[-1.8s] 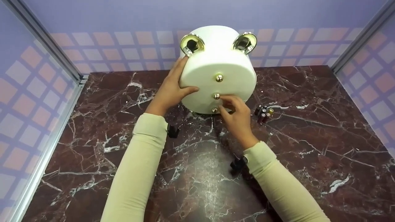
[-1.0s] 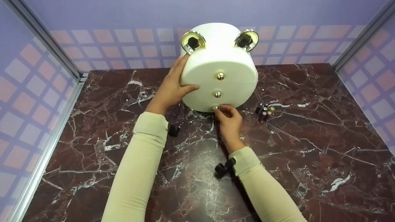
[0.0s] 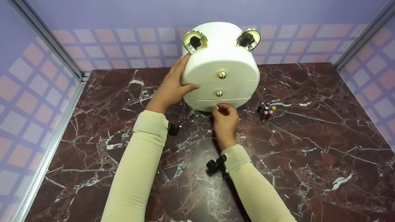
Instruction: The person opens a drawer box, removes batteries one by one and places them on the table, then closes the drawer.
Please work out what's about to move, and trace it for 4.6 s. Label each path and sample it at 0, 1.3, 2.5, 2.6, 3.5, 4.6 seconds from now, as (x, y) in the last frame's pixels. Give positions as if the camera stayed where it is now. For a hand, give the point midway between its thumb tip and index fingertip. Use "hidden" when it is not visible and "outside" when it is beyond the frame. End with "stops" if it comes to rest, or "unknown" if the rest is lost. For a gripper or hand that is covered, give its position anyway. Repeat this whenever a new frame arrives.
white drawer with gold knob: (217, 105) (220, 123) stops
right hand: (213, 105) (216, 130) (223, 124) (224, 120) (218, 106) (216, 109)

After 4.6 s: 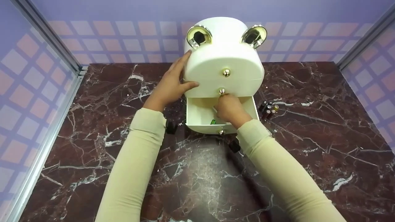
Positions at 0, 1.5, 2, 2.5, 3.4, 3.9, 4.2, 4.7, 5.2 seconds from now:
light blue-gray battery: (215, 110) (235, 109) (252, 105) (263, 110) (268, 121) (267, 122) (267, 122) hidden hidden
right hand: (218, 107) (234, 106) (251, 100) (262, 105) (266, 118) (265, 120) (265, 118) (261, 109) (236, 109)

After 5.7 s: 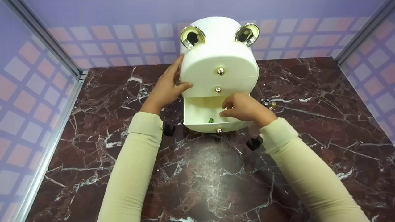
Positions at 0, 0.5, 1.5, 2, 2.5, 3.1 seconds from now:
green battery: (211, 121) (211, 121) (205, 116) (202, 114) (215, 107) (234, 106)
right hand: (220, 110) (215, 119) (203, 120) (202, 113) (212, 107) (231, 104)

